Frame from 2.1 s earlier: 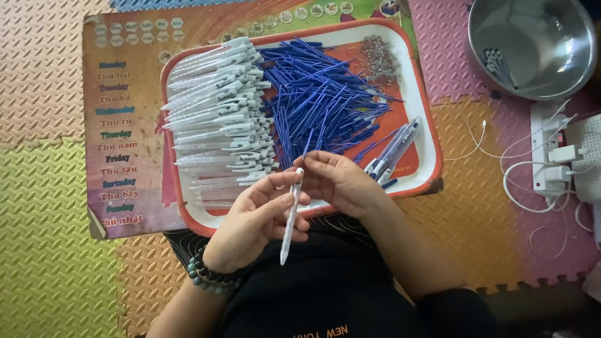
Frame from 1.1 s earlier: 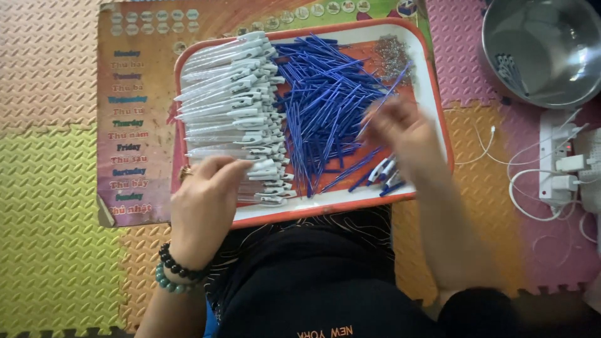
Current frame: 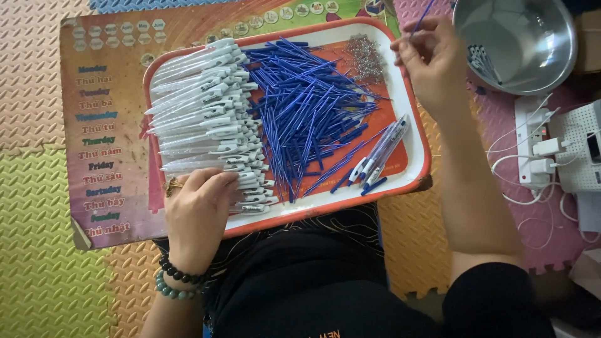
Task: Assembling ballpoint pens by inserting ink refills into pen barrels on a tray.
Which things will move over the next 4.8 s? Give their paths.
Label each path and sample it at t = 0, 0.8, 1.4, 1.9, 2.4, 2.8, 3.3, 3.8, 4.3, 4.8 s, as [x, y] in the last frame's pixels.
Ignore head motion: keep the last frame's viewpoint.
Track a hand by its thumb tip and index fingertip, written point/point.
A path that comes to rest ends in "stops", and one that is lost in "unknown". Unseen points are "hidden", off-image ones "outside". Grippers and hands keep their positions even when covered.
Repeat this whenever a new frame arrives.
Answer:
blue ink refill: [420, 21] [393, 158] [341, 166] [333, 153] [336, 164] [332, 168] [323, 187] [332, 127] hidden hidden
clear pen barrel with white clip: [373, 154] [369, 154] [301, 176] [294, 186] [294, 187] [293, 186] [293, 186] [291, 190] [302, 203] [302, 210]
left hand: [233, 186]/[234, 176] [277, 183]/[279, 175] [312, 183]/[311, 159] [295, 184]/[295, 157] [296, 185]/[292, 155] [295, 186]/[290, 155] [296, 188]/[289, 155] [289, 183]/[287, 153] [304, 203]/[305, 173] [304, 206]/[306, 177]
right hand: [401, 45]/[409, 29] [384, 145]/[378, 147] [309, 176]/[304, 172] [303, 167]/[302, 158] [297, 173]/[305, 169] [293, 175]/[304, 171] [294, 178]/[294, 176] [306, 157]/[313, 114] [297, 148]/[299, 155] [311, 131]/[301, 118]

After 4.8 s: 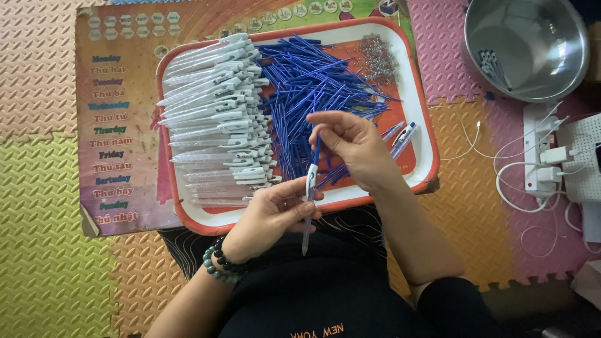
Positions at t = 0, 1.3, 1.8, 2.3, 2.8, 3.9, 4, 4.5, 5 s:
clear pen barrel with white clip: [308, 208] [293, 233] [224, 182] hidden hidden hidden hidden hidden hidden
blue ink refill: hidden [317, 138] [424, 59] [413, 47] [433, 36] [328, 167] [322, 168] [342, 161] [346, 163]
clear pen barrel with white clip: [380, 143] [380, 143] [380, 143] [380, 143] [380, 143] [304, 166] [297, 167] [305, 187] [307, 187]
left hand: [310, 205]/[312, 176] [293, 211]/[305, 190] [222, 194]/[224, 179] [243, 203]/[239, 190] [254, 206]/[248, 196] [297, 173]/[301, 162] [288, 165]/[295, 154] [297, 180]/[304, 163] [298, 180]/[305, 163]
right hand: [319, 130]/[310, 117] [319, 147]/[306, 151] [406, 72]/[410, 70] [399, 55]/[403, 58] [420, 42]/[420, 50] [307, 174]/[308, 161] [305, 174]/[299, 161] [314, 168]/[314, 164] [315, 171]/[325, 168]

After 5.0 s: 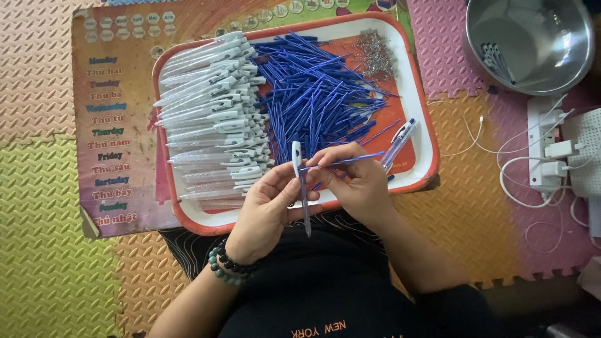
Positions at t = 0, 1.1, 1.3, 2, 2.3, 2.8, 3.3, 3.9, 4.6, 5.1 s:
blue ink refill: [344, 161] [340, 178] [335, 190] hidden hidden hidden hidden hidden hidden hidden
clear pen barrel with white clip: [302, 188] [301, 186] [301, 186] [295, 188] [307, 197] [306, 201] [306, 202] [297, 206] [277, 210] [267, 226]
blue pen plunger: hidden hidden hidden hidden [315, 150] [319, 155] [322, 156] [346, 175] stops
left hand: [296, 180]/[304, 162] [296, 178]/[299, 158] [296, 178]/[299, 158] [289, 178]/[298, 158] [301, 190]/[309, 170] [302, 195]/[310, 173] [302, 199]/[312, 175] [295, 201]/[303, 179] [274, 187]/[284, 176] [271, 200]/[283, 186]
right hand: [313, 170]/[323, 167] [300, 171]/[313, 173] [303, 174]/[309, 176] [317, 154]/[333, 105] [313, 144]/[312, 150] [313, 146]/[320, 154] [314, 140]/[330, 151] [336, 108]/[352, 124] [302, 159]/[280, 166] [310, 155]/[294, 155]

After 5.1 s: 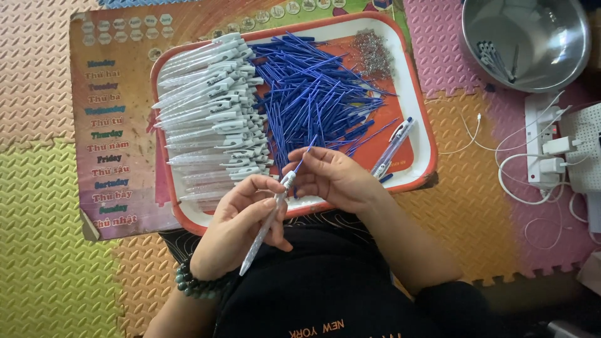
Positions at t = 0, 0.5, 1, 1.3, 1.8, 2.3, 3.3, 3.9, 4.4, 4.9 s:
clear pen barrel with white clip: [266, 225] [237, 226] [231, 210] [234, 207] [233, 206] hidden hidden hidden hidden hidden
blue ink refill: [302, 160] [333, 132] [450, 50] [431, 39] [427, 33] [405, 141] [330, 169] [347, 156] [346, 170] [346, 181]
clear pen barrel with white clip: [392, 152] [392, 152] [392, 152] [392, 152] [392, 152] [385, 161] [315, 181] [310, 205] [302, 200] [304, 199]
left hand: [269, 199]/[282, 185] [237, 199]/[232, 152] [236, 212]/[234, 206] [228, 215]/[229, 209] [234, 212]/[238, 206] [225, 199]/[235, 192] [308, 187]/[302, 159] [311, 196]/[311, 167] [303, 196]/[302, 161] [304, 196]/[302, 162]
right hand: [308, 153]/[292, 154] [342, 125]/[330, 127] [441, 51]/[446, 46] [415, 45]/[421, 40] [415, 39]/[417, 35] [402, 142]/[389, 145] [312, 188]/[315, 175] [326, 168]/[327, 161] [310, 180]/[321, 172] [306, 179]/[318, 180]

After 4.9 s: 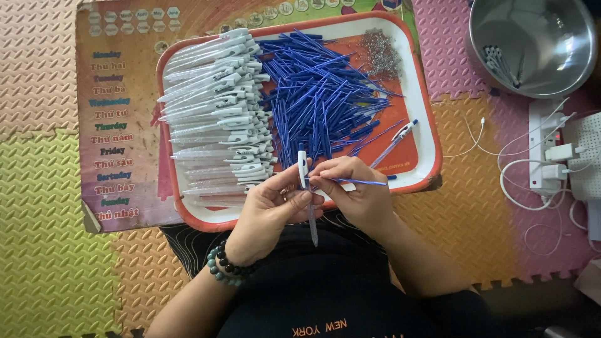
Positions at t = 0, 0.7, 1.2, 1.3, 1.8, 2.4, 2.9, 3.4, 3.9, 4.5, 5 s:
blue ink refill: [349, 181] [349, 183] [337, 174] [343, 134] hidden hidden hidden hidden hidden hidden hidden
clear pen barrel with white clip: [308, 197] [306, 200] [301, 195] [300, 194] [310, 203] [308, 202] [307, 201] [307, 206] [307, 215] [295, 211] [272, 204]
left hand: [306, 195]/[305, 161] [306, 196]/[305, 162] [301, 185]/[301, 158] [299, 184]/[298, 157] [312, 202]/[315, 173] [307, 201]/[311, 171] [305, 201]/[309, 171] [310, 208]/[319, 178] [311, 217]/[319, 189] [291, 196]/[303, 177] [275, 181]/[289, 177]
right hand: [309, 178]/[321, 179] [313, 178]/[324, 181] [308, 178]/[310, 165] [316, 156]/[337, 109] [316, 150]/[318, 157] [315, 143]/[320, 154] [316, 138]/[316, 146] [317, 151]/[329, 153] [330, 136]/[338, 142] [326, 147]/[299, 140] [305, 168]/[284, 162]

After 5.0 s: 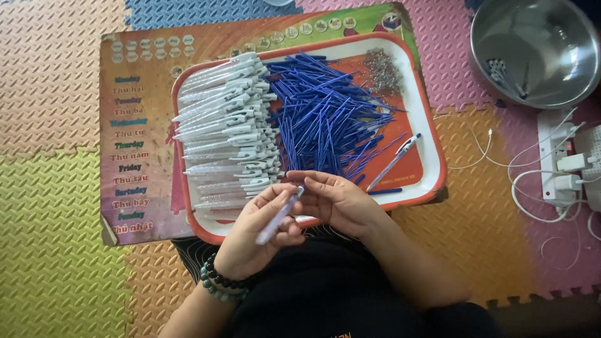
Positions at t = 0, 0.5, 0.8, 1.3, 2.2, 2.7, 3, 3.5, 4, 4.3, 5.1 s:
clear pen barrel with white clip: [279, 216] [265, 231] [257, 233] [196, 195] [242, 210] hidden hidden hidden hidden hidden hidden
blue ink refill: hidden [314, 174] [323, 167] [422, 112] [418, 45] [401, 118] [391, 158] [303, 226] [376, 160] [360, 179] [354, 196]
clear pen with white clip and blue button: [393, 162] [393, 162] [393, 162] [393, 162] [393, 162] [393, 162] [390, 162] [303, 216] [300, 206] [308, 202] [309, 207]
left hand: [281, 194]/[295, 189] [275, 199]/[286, 192] [269, 203]/[280, 194] [203, 200]/[193, 183] [249, 214]/[248, 208] [268, 220]/[262, 183] [266, 214]/[257, 178] [297, 200]/[321, 192] [301, 204]/[310, 179] [306, 204]/[318, 181] [308, 203]/[321, 179]
right hand: [310, 181]/[290, 176] [320, 173]/[302, 167] [333, 159]/[321, 158] [416, 115]/[414, 108] [406, 50]/[409, 50] [416, 92]/[415, 77] [400, 164]/[390, 153] [317, 223]/[302, 211] [365, 170]/[353, 177] [332, 196]/[340, 182] [319, 204]/[333, 192]

